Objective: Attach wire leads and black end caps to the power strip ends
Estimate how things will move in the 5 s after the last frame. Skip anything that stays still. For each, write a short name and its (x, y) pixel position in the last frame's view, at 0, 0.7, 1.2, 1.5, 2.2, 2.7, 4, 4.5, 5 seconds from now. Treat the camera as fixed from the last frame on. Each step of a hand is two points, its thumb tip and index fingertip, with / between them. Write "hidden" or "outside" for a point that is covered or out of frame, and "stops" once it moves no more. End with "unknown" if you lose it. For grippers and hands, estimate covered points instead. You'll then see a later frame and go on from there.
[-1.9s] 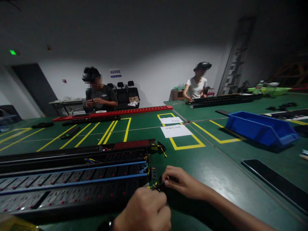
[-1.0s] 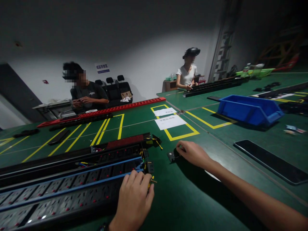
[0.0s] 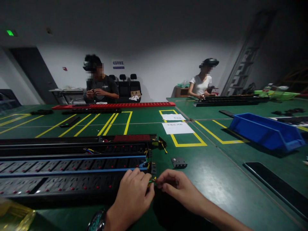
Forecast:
black plastic end cap: (154, 168) (154, 168) (154, 168) (162, 163) (180, 151) (187, 148) (186, 149) (185, 151) (185, 151)
black end cap with terminals: (161, 142) (161, 142) (161, 142) (161, 142) (161, 142) (161, 142) (161, 142) (161, 142) (155, 145)
left hand: (148, 183)/(152, 183) (151, 182)/(155, 176) (152, 186)/(160, 180) (147, 177)/(153, 176) (148, 160)/(147, 162) (143, 160)/(141, 162) (143, 148)/(146, 148) (143, 149)/(146, 148) (138, 146)/(140, 147)
right hand: (161, 188)/(158, 186) (156, 184)/(153, 177) (171, 164)/(166, 157) (157, 176)/(149, 166) (185, 146)/(181, 146) (191, 145)/(189, 145) (192, 146)/(190, 147) (157, 151)/(153, 145) (159, 149)/(154, 144)

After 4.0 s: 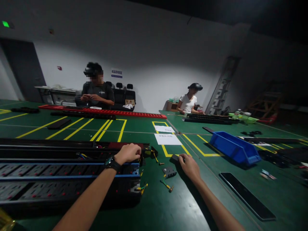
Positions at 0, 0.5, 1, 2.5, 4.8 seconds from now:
right hand: (181, 156)/(178, 158) (150, 159)/(147, 154) (152, 158)/(148, 153) (166, 155)/(165, 155) (158, 155)/(157, 157)

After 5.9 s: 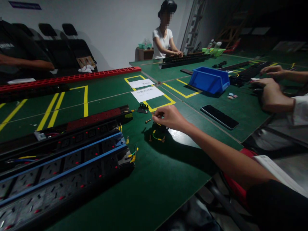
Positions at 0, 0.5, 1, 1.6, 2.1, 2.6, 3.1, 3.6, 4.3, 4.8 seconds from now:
right hand: (154, 118)/(155, 121) (155, 118)/(156, 121) (150, 127)/(153, 130) (146, 143)/(147, 147) (148, 143)/(149, 146) (157, 115)/(156, 121) (155, 123)/(146, 121) (155, 126)/(148, 126) (153, 130)/(145, 130) (152, 126)/(148, 127)

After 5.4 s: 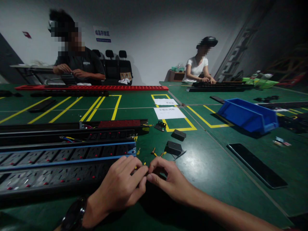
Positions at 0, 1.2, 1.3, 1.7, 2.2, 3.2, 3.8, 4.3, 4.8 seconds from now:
left hand: (143, 174)/(146, 174) (144, 183)/(142, 188) (146, 189)/(144, 194) (145, 185)/(143, 191) (146, 183)/(144, 187) (138, 171)/(138, 174) stops
right hand: (145, 178)/(150, 176) (149, 172)/(141, 166) (150, 172)/(143, 169) (150, 173)/(143, 166) (153, 174)/(144, 165) (152, 171)/(147, 169) (152, 171)/(147, 170) (152, 171)/(146, 170) (152, 171)/(144, 164)

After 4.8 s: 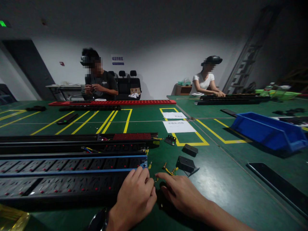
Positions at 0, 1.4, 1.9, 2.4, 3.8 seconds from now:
right hand: (165, 187)/(156, 179) (166, 186)/(158, 185) (165, 185)/(157, 182) (165, 186)/(159, 187) (165, 185)/(159, 186)

